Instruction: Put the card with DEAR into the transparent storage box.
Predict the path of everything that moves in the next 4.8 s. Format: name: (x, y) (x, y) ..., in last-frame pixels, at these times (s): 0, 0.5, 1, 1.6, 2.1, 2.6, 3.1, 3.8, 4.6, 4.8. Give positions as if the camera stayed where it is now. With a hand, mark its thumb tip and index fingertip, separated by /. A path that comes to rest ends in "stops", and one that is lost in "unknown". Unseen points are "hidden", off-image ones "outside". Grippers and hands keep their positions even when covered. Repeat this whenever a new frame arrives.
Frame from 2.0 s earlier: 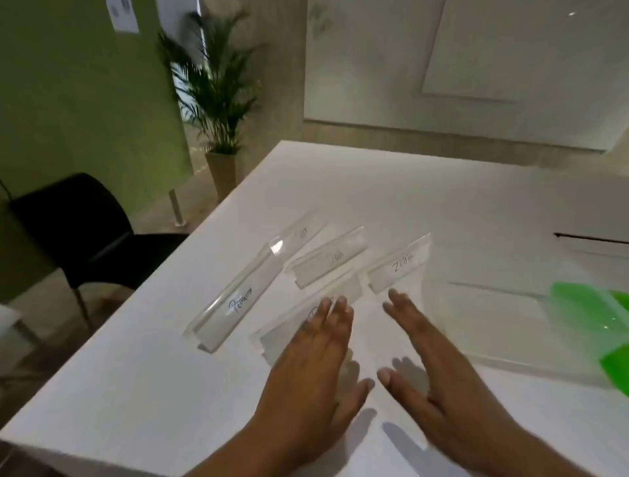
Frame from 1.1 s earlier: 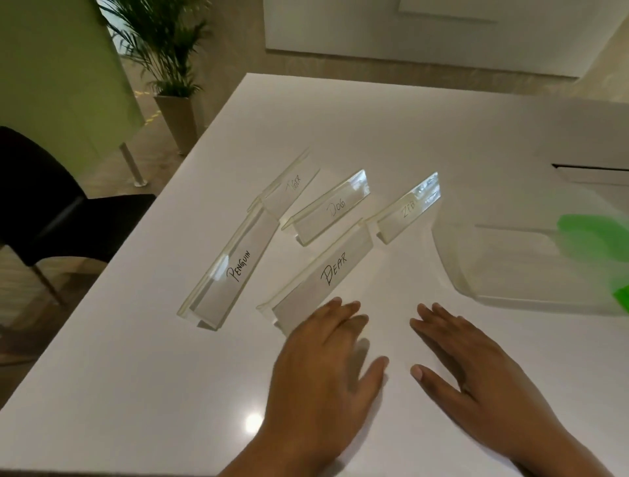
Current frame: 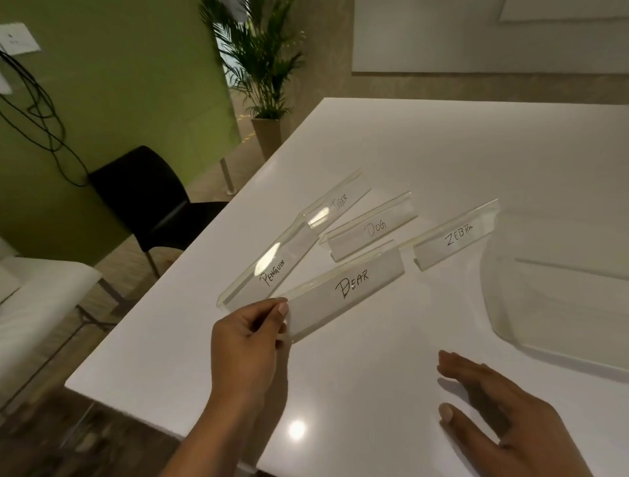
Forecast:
clear acrylic name card labeled DEAR: (342, 290) (361, 322) (458, 340) (502, 319) (486, 318) (486, 317) (567, 350) outside (587, 279) (583, 275)
left hand: (280, 305)/(287, 300) (264, 319)/(271, 306) (349, 324)/(342, 298) (391, 308)/(398, 288) (415, 324)/(394, 267) (422, 323)/(394, 263) (495, 357)/(454, 276) (429, 335)/(394, 276) (422, 328)/(392, 281) (421, 327)/(392, 278)
right hand: (438, 420)/(430, 378) (497, 384)/(500, 309) (586, 385)/(577, 320) outside/(618, 329) outside/(609, 318) outside/(605, 317) (619, 417)/(593, 303) outside (592, 302)/(581, 257) (583, 299)/(572, 254)

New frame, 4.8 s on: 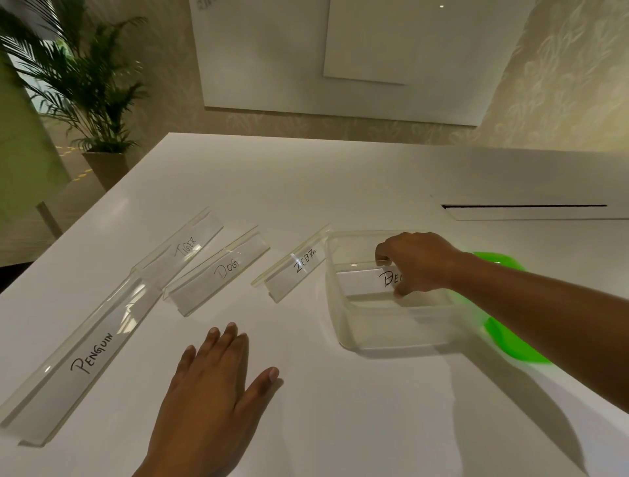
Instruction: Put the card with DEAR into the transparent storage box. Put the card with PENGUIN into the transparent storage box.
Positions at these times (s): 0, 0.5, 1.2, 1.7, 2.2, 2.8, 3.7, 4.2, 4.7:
clear acrylic name card labeled PENGUIN: (86, 353) (86, 353) (86, 353) (86, 353) (86, 353) (86, 353) (76, 353) (50, 387) (116, 413)
left hand: (268, 368)/(245, 320) (272, 368)/(246, 320) (270, 369)/(246, 325) (268, 367)/(243, 325) (267, 372)/(245, 324) (107, 351)/(81, 329) (50, 372)/(36, 357) (24, 412)/(15, 400) (69, 444)/(84, 403)
right hand: (395, 297)/(383, 263) (393, 303)/(381, 267) (359, 233)/(362, 212) (277, 403)/(269, 363) (278, 401)/(275, 348) (273, 411)/(266, 354) (275, 412)/(268, 359) (276, 413)/(269, 359) (290, 412)/(283, 343)

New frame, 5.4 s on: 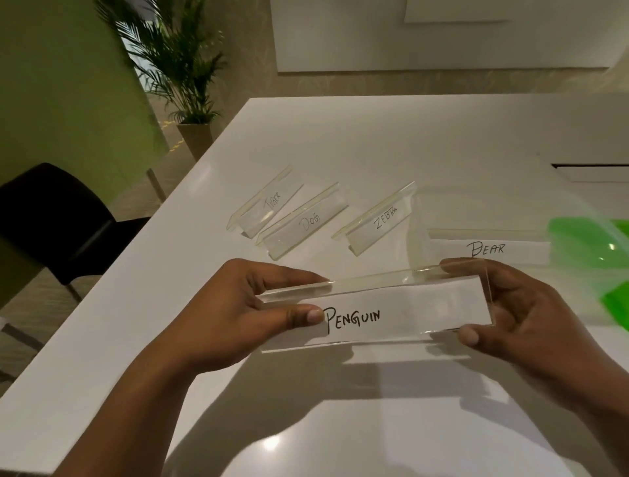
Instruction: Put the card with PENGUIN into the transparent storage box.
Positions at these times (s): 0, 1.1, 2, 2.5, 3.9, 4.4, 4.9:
clear acrylic name card labeled PENGUIN: (359, 315) (400, 280) (399, 280) (459, 313) (497, 246) (484, 271) (482, 274)
left hand: (319, 316)/(329, 280) (319, 295)/(307, 257) (320, 294)/(305, 250) (381, 341)/(354, 261) (348, 314)/(321, 269) stops
right hand: (457, 341)/(447, 276) (490, 320)/(482, 266) (534, 315)/(485, 250) (472, 360)/(456, 271) (503, 267)/(492, 233) (506, 265)/(481, 253) (506, 256)/(478, 253)

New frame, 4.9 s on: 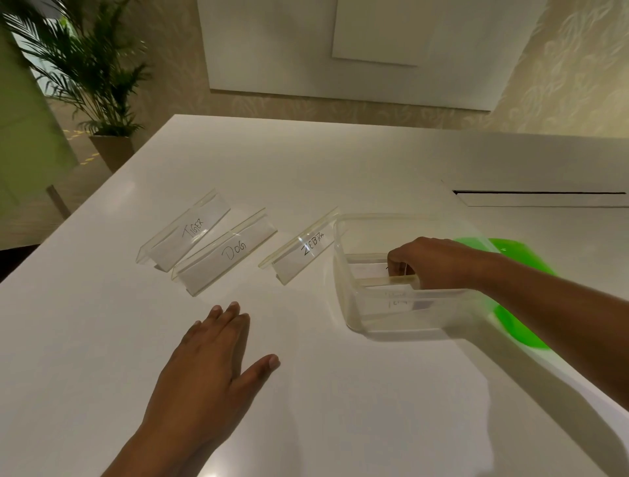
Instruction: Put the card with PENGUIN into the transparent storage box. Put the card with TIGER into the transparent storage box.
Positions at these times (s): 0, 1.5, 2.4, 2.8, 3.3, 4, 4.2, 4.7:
clear acrylic name card labeled TIGER: (188, 230) (188, 230) (188, 230) (188, 230) (187, 228) (131, 222) (139, 254) (253, 340)
left hand: (271, 354)/(245, 305) (265, 349)/(245, 304) (259, 342)/(244, 304) (134, 262)/(130, 242) (129, 252)/(142, 246) (36, 248)/(41, 234) (30, 284)/(37, 267) (136, 348)/(153, 335)
right hand: (419, 279)/(396, 277) (287, 355)/(277, 318) (284, 361)/(274, 331) (273, 324)/(285, 320) (288, 315)/(267, 280) (273, 339)/(272, 321) (276, 367)/(270, 326) (329, 424)/(327, 323)

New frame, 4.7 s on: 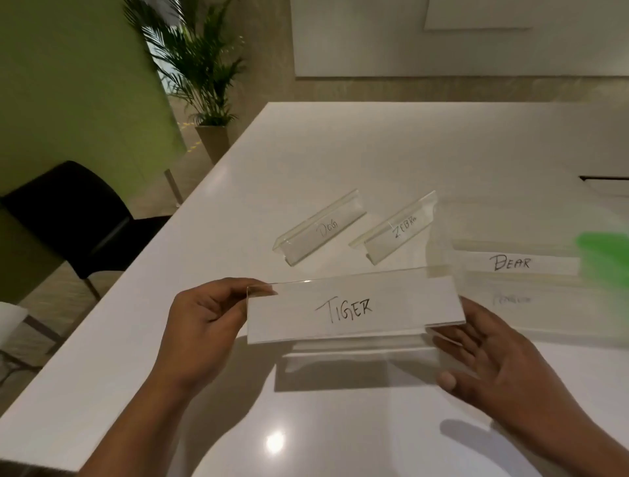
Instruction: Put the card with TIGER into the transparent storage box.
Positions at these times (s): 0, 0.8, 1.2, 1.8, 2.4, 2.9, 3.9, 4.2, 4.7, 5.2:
clear acrylic name card labeled TIGER: (350, 309) (409, 333) (412, 329) (414, 331) (421, 340) (455, 330) (512, 257) (540, 213) (532, 229) (522, 239)
left hand: (254, 300)/(271, 290) (300, 304)/(305, 286) (347, 335)/(338, 301) (351, 349)/(330, 303) (358, 372)/(338, 300) (388, 372)/(379, 297) (369, 307)/(353, 271) (365, 305)/(349, 268) stops
right hand: (436, 397)/(428, 303) (488, 392)/(467, 326) (485, 369)/(470, 323) (497, 371)/(468, 320) (544, 368)/(483, 318) (495, 382)/(476, 296) (528, 311)/(512, 230) (546, 251)/(538, 190) (536, 256)/(530, 209) (528, 258)/(510, 217)

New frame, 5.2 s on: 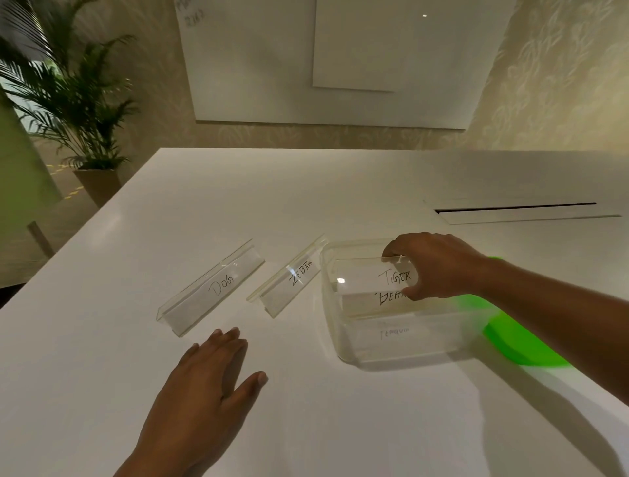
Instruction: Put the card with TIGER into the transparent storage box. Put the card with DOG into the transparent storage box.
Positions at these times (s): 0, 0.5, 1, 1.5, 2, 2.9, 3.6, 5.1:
clear acrylic name card labeled TIGER: (394, 276) (387, 283) (384, 295) stops
left hand: (261, 370)/(248, 329) (261, 371)/(248, 331) (261, 372)/(248, 333) (260, 372)/(247, 331) (258, 375)/(245, 338) (260, 387)/(245, 336) (270, 379)/(245, 336) (175, 314)/(178, 317)
right hand: (402, 292)/(384, 257) (394, 296)/(375, 264) (384, 290)/(376, 269) (341, 290)/(339, 266) (275, 416)/(262, 370) (274, 414)/(277, 362) (277, 421)/(276, 354) (270, 430)/(270, 376)

